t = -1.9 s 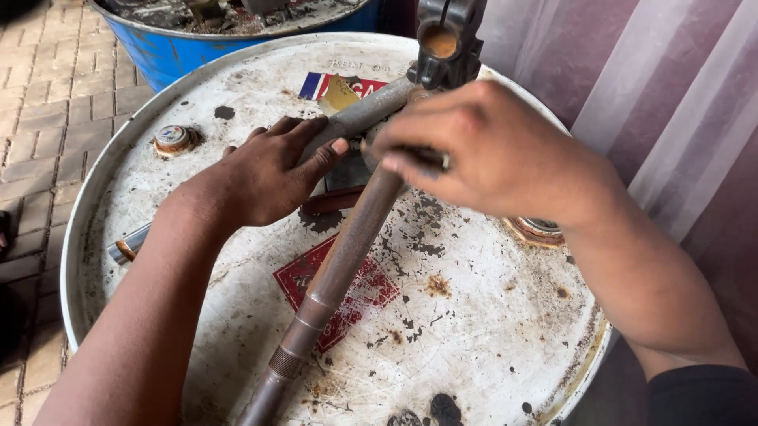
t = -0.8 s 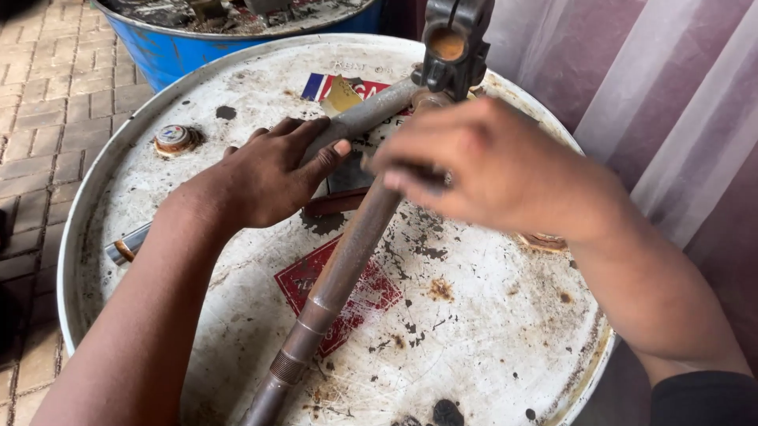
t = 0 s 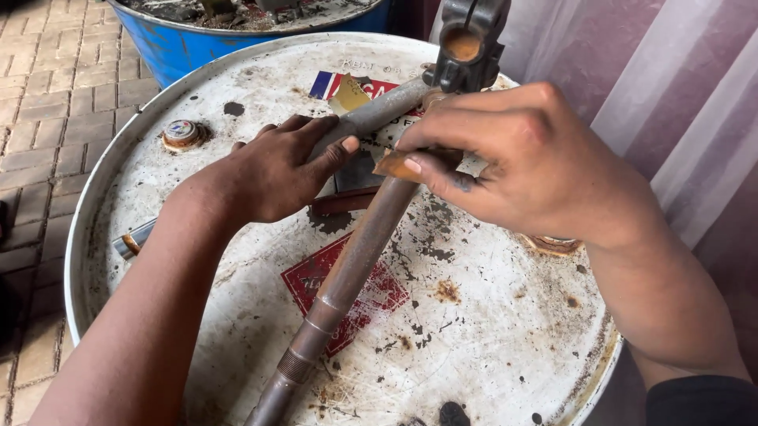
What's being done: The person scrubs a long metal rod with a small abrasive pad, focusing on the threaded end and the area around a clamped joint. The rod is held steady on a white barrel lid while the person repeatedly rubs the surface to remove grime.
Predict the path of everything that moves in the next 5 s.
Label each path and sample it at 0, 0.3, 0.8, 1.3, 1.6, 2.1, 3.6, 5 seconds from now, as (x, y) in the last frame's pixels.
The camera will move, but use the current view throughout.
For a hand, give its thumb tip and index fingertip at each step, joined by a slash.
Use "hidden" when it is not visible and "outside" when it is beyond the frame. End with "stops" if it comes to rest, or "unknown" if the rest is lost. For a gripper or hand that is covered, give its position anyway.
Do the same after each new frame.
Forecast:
small brown piece of sandpaper: (400, 166) (401, 155) (413, 160) (399, 191) (380, 212) (347, 251) (490, 51) (481, 26)
left hand: (359, 139)/(339, 120) (360, 138)/(339, 117) (363, 139)/(339, 116) (364, 139)/(337, 113) (362, 140)/(339, 116) (365, 143)/(339, 119) (410, 165)/(403, 150) (427, 188)/(392, 114)
right hand: (406, 164)/(396, 146) (409, 154)/(398, 136) (415, 162)/(406, 158) (399, 189)/(403, 203) (380, 254)/(374, 269) (345, 271)/(349, 272) (486, 39)/(475, 32) (504, 3)/(496, 3)

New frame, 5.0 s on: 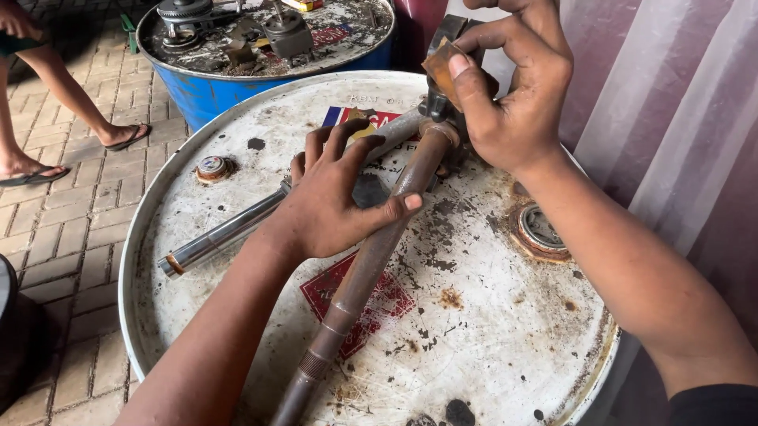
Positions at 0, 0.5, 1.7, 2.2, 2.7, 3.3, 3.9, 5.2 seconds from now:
small brown piece of sandpaper: (448, 71) (448, 67) (449, 60) (458, 50) (457, 47) (469, 46) (463, 53) (430, 109)
left hand: (416, 202)/(388, 141) (368, 254)/(369, 154) (423, 164)/(369, 121) (459, 157)/(398, 86) (440, 162)/(388, 98) (419, 182)/(386, 144) (412, 178)/(393, 152) (407, 126)/(399, 127)
right hand: (462, 55)/(459, 53) (460, 54)/(460, 52) (462, 47)/(460, 44) (469, 36)/(463, 37) (467, 32)/(463, 37) (489, 26)/(482, 23) (481, 37)/(474, 36) (448, 95)/(448, 80)

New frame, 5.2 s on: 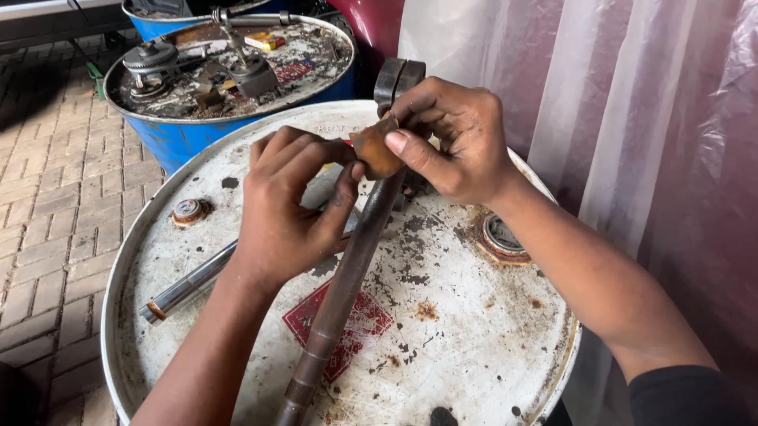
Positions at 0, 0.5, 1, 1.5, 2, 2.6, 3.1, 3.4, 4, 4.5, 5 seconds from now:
small brown piece of sandpaper: (377, 149) (366, 155) (364, 154) (351, 150) (344, 146) (397, 172) (406, 163) (394, 161) (402, 162) (405, 159) (396, 164)
left hand: (358, 166)/(352, 167) (344, 171)/(337, 178) (344, 166)/(336, 169) (339, 168)/(347, 154) (336, 167)/(345, 145) (378, 220)/(371, 195) (377, 221)/(377, 188) (372, 222)/(382, 166) (378, 223)/(380, 177) (380, 226)/(378, 189) (382, 223)/(377, 197)
right hand: (390, 135)/(388, 122) (370, 157)/(370, 145) (368, 166)/(368, 152) (361, 172)/(362, 141) (351, 175)/(347, 126) (407, 182)/(404, 171) (412, 183)/(414, 182) (408, 185)/(413, 191) (414, 188)/(422, 183) (413, 176)/(421, 177) (404, 185)/(410, 189)

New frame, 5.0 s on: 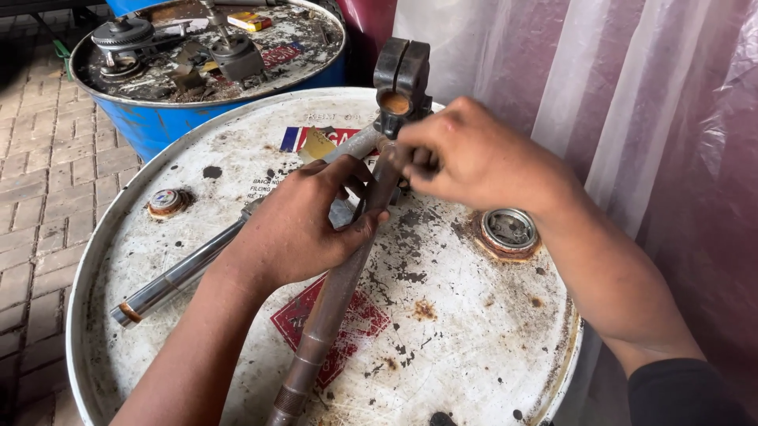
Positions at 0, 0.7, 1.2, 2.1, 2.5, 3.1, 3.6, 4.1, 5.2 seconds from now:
small brown piece of sandpaper: (396, 154) (400, 168) (404, 161) (396, 160) (396, 157) (397, 186) (403, 156) (395, 158) (381, 192)
left hand: (381, 217)/(375, 189) (386, 220)/(374, 194) (387, 224)/(374, 191) (384, 220)/(375, 191) (383, 222)/(376, 186) (383, 219)/(372, 190) (385, 219)/(374, 186) (382, 221)/(377, 170) (367, 222)/(358, 195)
right hand: (404, 177)/(410, 181) (404, 192)/(409, 198) (408, 169)/(418, 179) (405, 180)/(408, 179) (411, 175)/(419, 185) (401, 194)/(414, 200) (406, 181)/(414, 178) (409, 186)/(413, 189) (378, 194)/(382, 198)

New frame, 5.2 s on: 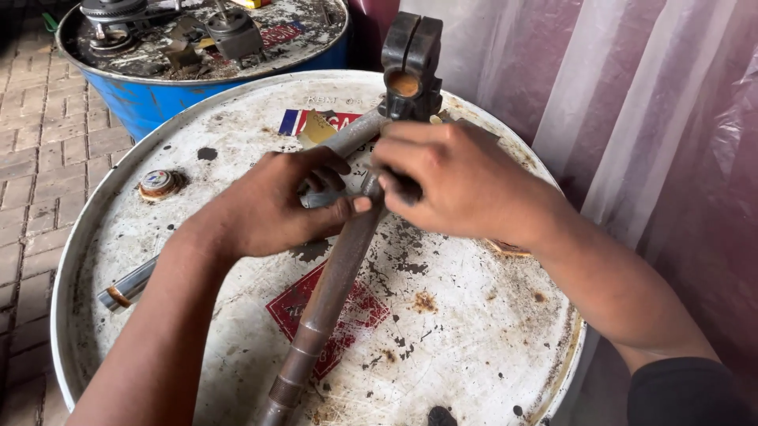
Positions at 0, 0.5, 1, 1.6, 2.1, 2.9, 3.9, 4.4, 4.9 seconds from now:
small brown piece of sandpaper: (386, 178) (380, 235) (362, 267) (376, 205) (355, 288) (345, 330) (321, 242) (316, 314) (316, 304)
left hand: (371, 209)/(361, 180) (334, 201)/(323, 175) (334, 217)/(333, 183) (334, 221)/(328, 190) (335, 223)/(319, 180) (339, 213)/(321, 183) (316, 217)/(315, 200) (324, 202)/(317, 200) (314, 215)/(316, 201)
right hand: (383, 180)/(387, 184) (357, 232)/(380, 243) (350, 271)/(369, 283) (355, 198)/(369, 209) (333, 284)/(330, 286) (320, 307)/(313, 318) (320, 246)/(313, 234) (296, 303)/(298, 302) (293, 301)/(299, 300)

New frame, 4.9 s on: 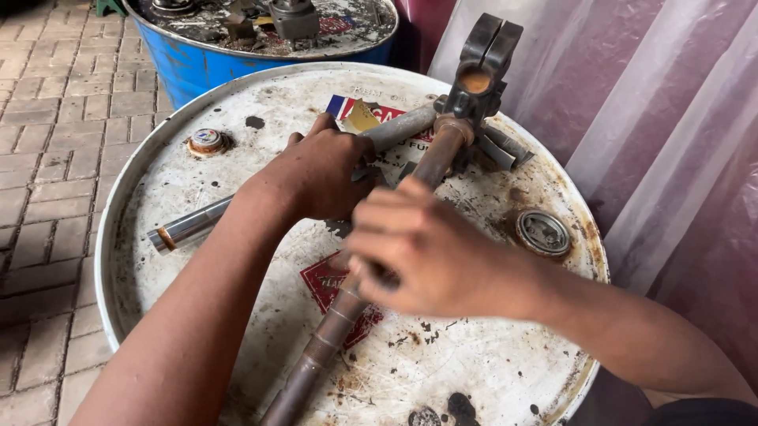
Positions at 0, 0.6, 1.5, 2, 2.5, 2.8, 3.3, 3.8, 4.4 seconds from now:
small brown piece of sandpaper: (372, 271) (371, 281) (400, 209) (376, 305) (390, 197) (411, 165) (382, 209) (385, 210) (375, 251)
left hand: (364, 193)/(366, 181) (360, 190)/(360, 183) (384, 208)/(370, 188) (377, 189)/(365, 186) (379, 207)/(374, 185) (380, 194)/(371, 186) (371, 194)/(378, 171) (372, 196)/(371, 190) (364, 217)/(374, 205)
right hand: (352, 264)/(355, 265) (351, 270)/(352, 273) (389, 210)/(392, 211) (357, 283)/(359, 283) (395, 203)/(387, 193) (412, 170)/(406, 165) (386, 214)/(378, 202) (390, 206)/(381, 207) (358, 247)/(366, 253)

